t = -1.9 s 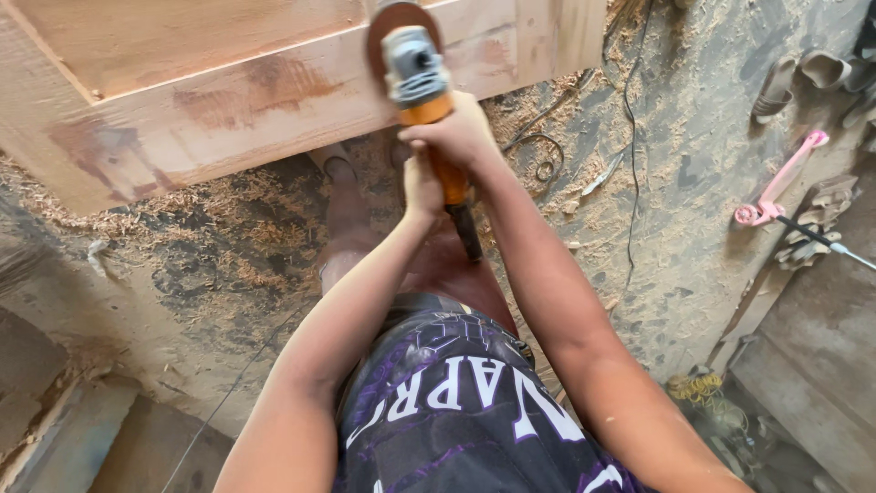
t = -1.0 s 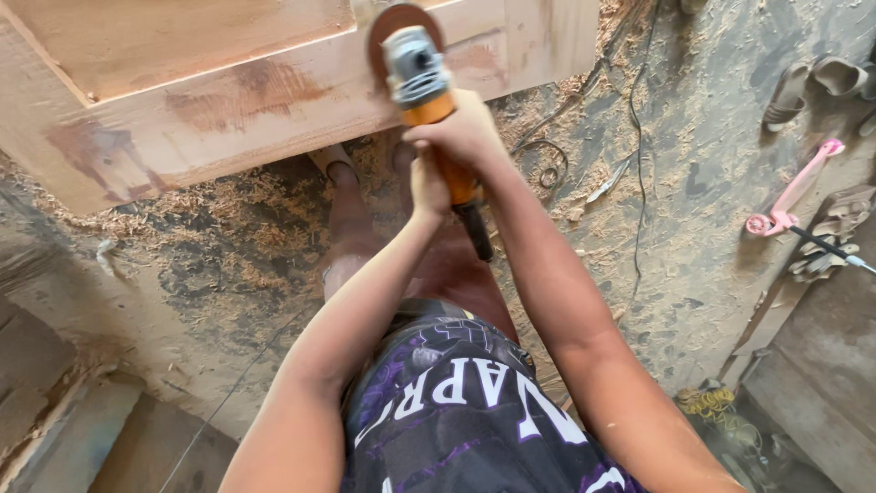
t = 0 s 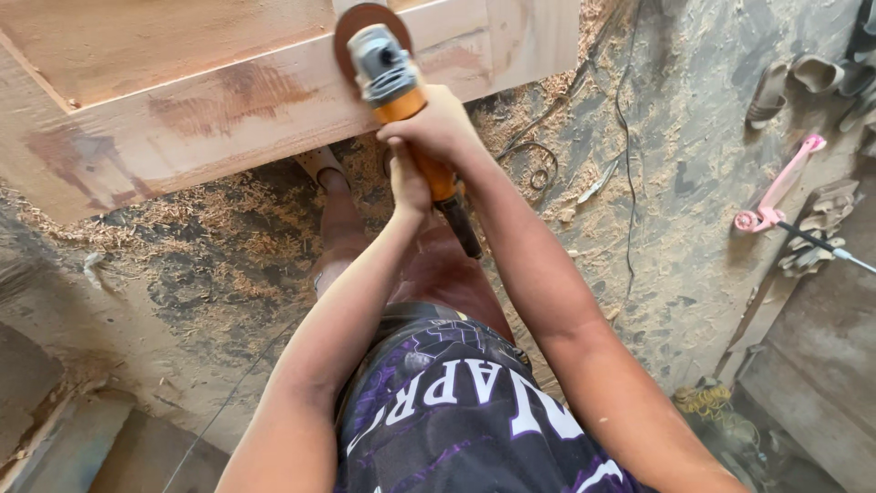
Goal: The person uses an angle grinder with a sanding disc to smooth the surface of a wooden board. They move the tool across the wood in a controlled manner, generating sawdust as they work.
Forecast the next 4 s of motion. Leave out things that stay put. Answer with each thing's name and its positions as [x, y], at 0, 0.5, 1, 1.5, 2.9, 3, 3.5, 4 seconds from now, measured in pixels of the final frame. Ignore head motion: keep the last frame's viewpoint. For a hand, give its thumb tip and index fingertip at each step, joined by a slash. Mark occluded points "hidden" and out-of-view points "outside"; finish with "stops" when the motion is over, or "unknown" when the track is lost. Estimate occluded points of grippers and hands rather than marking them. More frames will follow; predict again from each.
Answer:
orange angle grinder with sanding disc: [400, 107] [570, 93] [546, 51] [452, 114] [370, 161] [418, 156] [509, 115] [394, 121]
left hand: [394, 144]/[433, 135] [553, 108]/[541, 139] [527, 75]/[533, 111] [443, 148]/[471, 143] [368, 189]/[402, 168] [412, 185]/[445, 178] [501, 133]/[507, 156] [384, 152]/[419, 140]
right hand: [389, 135]/[400, 115] [541, 93]/[543, 82] [518, 62]/[522, 52] [438, 141]/[444, 121] [354, 191]/[359, 163] [396, 183]/[402, 161] [482, 124]/[485, 114] [375, 147]/[382, 127]

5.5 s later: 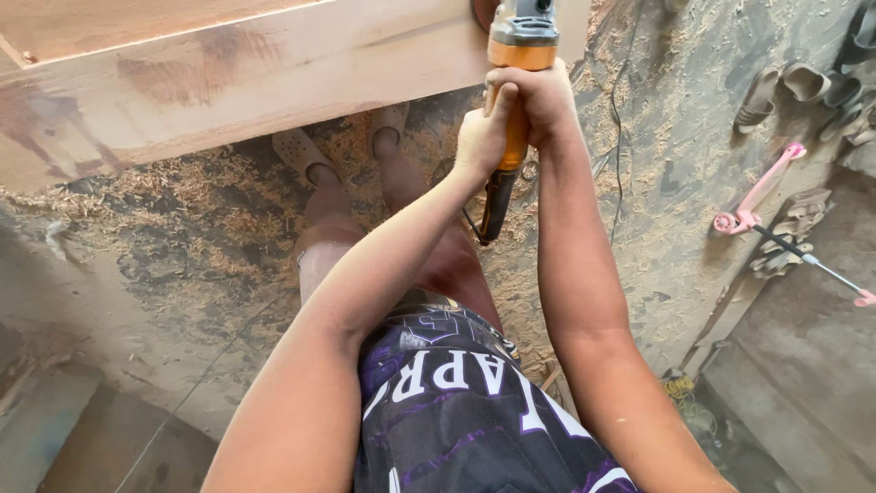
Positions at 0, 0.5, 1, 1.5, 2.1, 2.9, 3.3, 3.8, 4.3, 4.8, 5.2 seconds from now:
orange angle grinder with sanding disc: [519, 71] [441, 68] [342, 99] [464, 82] [483, 85] [490, 81] [367, 89] [464, 84] [517, 71] [371, 94] [225, 116]
left hand: [508, 93]/[513, 117] [428, 93]/[455, 119] [341, 135]/[382, 118] [445, 108]/[465, 136] [469, 112]/[484, 141] [476, 105]/[485, 133] [352, 124]/[398, 127] [439, 109]/[457, 139] [506, 93]/[510, 123] [368, 120]/[406, 135] [223, 142]/[285, 147]
right hand: [493, 77]/[495, 75] [411, 78]/[419, 72] [327, 129]/[338, 104] [428, 96]/[436, 88] [453, 100]/[461, 89] [458, 90]/[462, 82] [341, 114]/[354, 96] [426, 95]/[432, 89] [488, 81]/[493, 77] [339, 112]/[348, 101] [182, 139]/[196, 128]

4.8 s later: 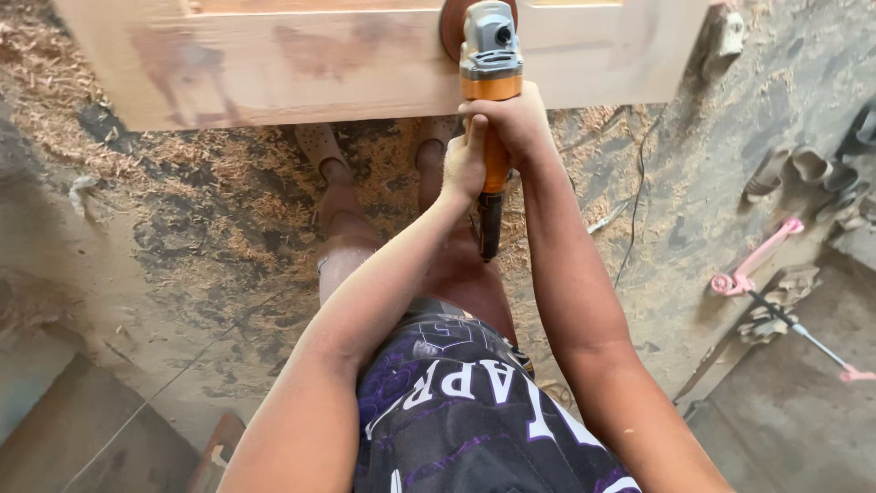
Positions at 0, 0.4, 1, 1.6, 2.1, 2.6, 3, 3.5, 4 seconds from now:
orange angle grinder with sanding disc: [490, 96] [357, 91] [231, 114] [383, 104] [469, 106] [453, 88] [378, 93] [273, 95] [355, 107]
left hand: [479, 120]/[498, 142] [346, 114]/[388, 132] [223, 150]/[293, 145] [370, 131]/[410, 147] [458, 130]/[477, 161] [444, 110]/[460, 142] [364, 117]/[405, 145] [253, 126]/[318, 133] [344, 138]/[389, 149]
right hand: [467, 106]/[474, 98] [321, 103]/[332, 96] [204, 144]/[219, 124] [349, 126]/[362, 110] [443, 120]/[451, 110] [423, 94]/[429, 89] [343, 103]/[353, 95] [235, 119]/[255, 103] [321, 132]/[335, 115]

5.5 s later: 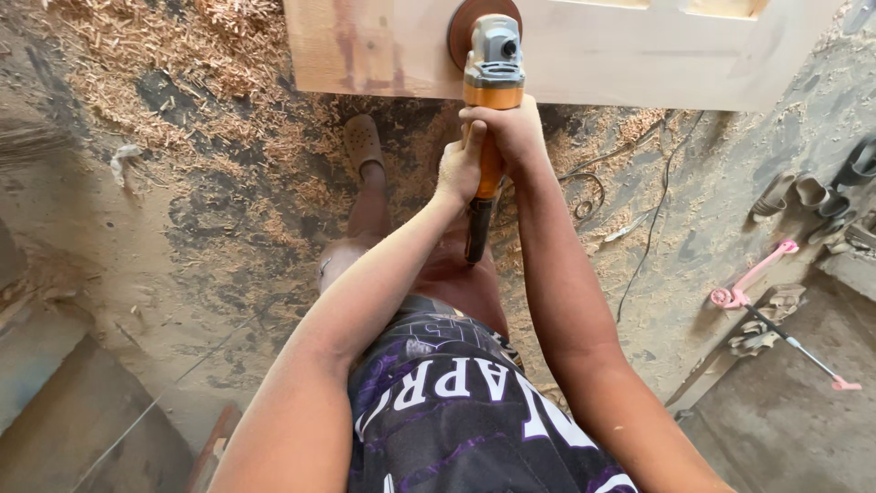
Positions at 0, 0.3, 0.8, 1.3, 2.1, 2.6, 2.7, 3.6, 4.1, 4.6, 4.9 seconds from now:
orange angle grinder with sanding disc: [491, 104] [416, 105] [449, 149] [647, 148] [523, 137] [428, 127] [408, 125] [402, 132] [342, 121] [457, 113] [433, 113]
left hand: [476, 127]/[494, 149] [403, 135]/[435, 141] [434, 174]/[457, 166] [636, 166]/[611, 192] [512, 160]/[524, 177] [416, 152]/[447, 163] [407, 156]/[425, 154] [387, 153]/[426, 165] [338, 142]/[377, 139] [442, 131]/[467, 150] [420, 137]/[450, 155]
right hand: [467, 112]/[474, 104] [387, 124]/[401, 109] [438, 171]/[447, 149] [636, 152]/[636, 140] [503, 148]/[509, 135] [399, 144]/[408, 131] [376, 145]/[387, 129] [376, 145]/[387, 134] [318, 152]/[328, 137] [440, 125]/[439, 113] [406, 129]/[414, 118]

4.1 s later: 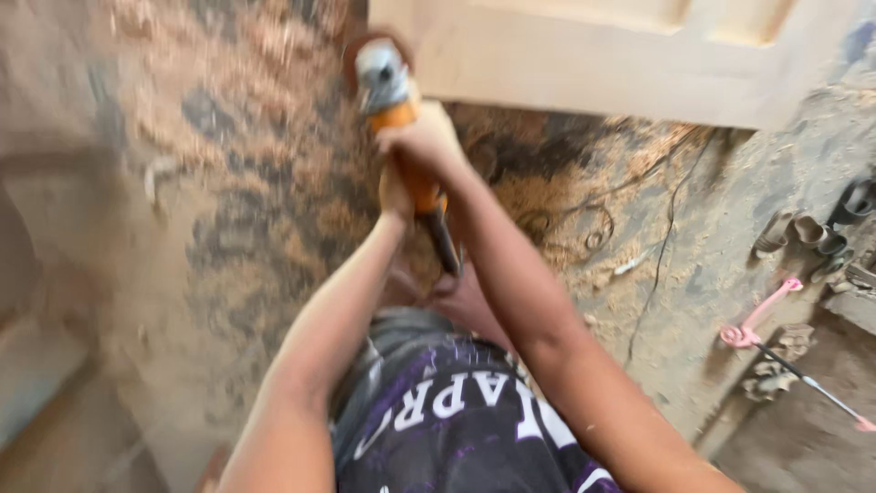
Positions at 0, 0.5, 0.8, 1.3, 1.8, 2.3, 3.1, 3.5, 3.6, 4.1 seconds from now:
orange angle grinder with sanding disc: [397, 120] [502, 118] [483, 114] [447, 103] [412, 87] [400, 103] [412, 136] [513, 98] [501, 89] [438, 58]
left hand: [388, 142]/[420, 146] [486, 135]/[503, 159] [468, 137]/[490, 160] [431, 121]/[461, 147] [394, 104]/[435, 122] [388, 128]/[427, 145] [400, 160]/[430, 165] [497, 120]/[501, 156] [486, 106]/[493, 145] [416, 70]/[446, 111]
right hand: [379, 141]/[388, 130] [491, 123]/[488, 113] [463, 122]/[468, 114] [419, 108]/[425, 101] [390, 92]/[400, 87] [382, 119]/[391, 104] [397, 145]/[408, 128] [486, 95]/[488, 95] [476, 83]/[479, 84] [410, 52]/[419, 53]

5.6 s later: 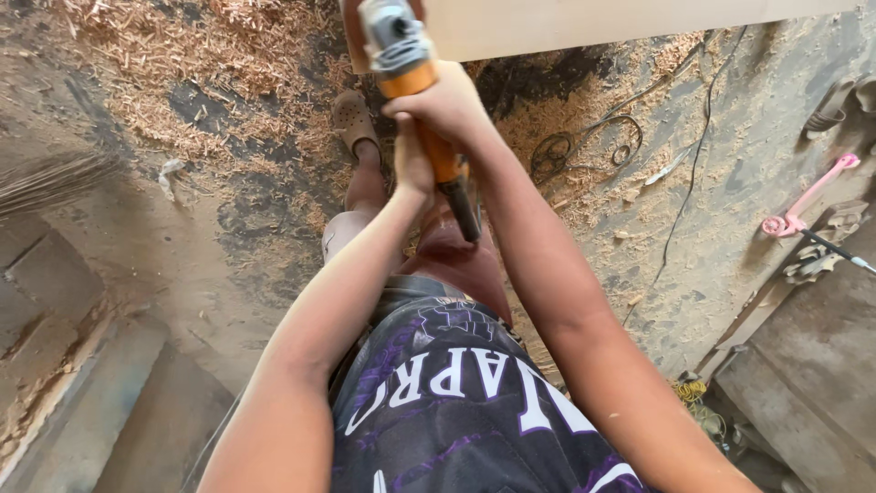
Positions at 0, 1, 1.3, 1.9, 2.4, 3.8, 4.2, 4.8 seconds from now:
orange angle grinder with sanding disc: [411, 85] [484, 108] [420, 70] [503, 43] [497, 72] [700, 103] [723, 237] [539, 393]
left hand: [398, 117]/[433, 113] [467, 135]/[485, 149] [409, 108]/[439, 96] [482, 66]/[497, 103] [484, 103]/[510, 107] [667, 116]/[638, 137] [492, 203]/[488, 181] [248, 184]/[257, 181]
right hand: [392, 111]/[401, 89] [454, 124]/[464, 110] [412, 99]/[423, 81] [476, 49]/[484, 42] [480, 93]/[487, 73] [708, 84]/[696, 79] [733, 241]/[725, 208] [560, 412]/[571, 363]

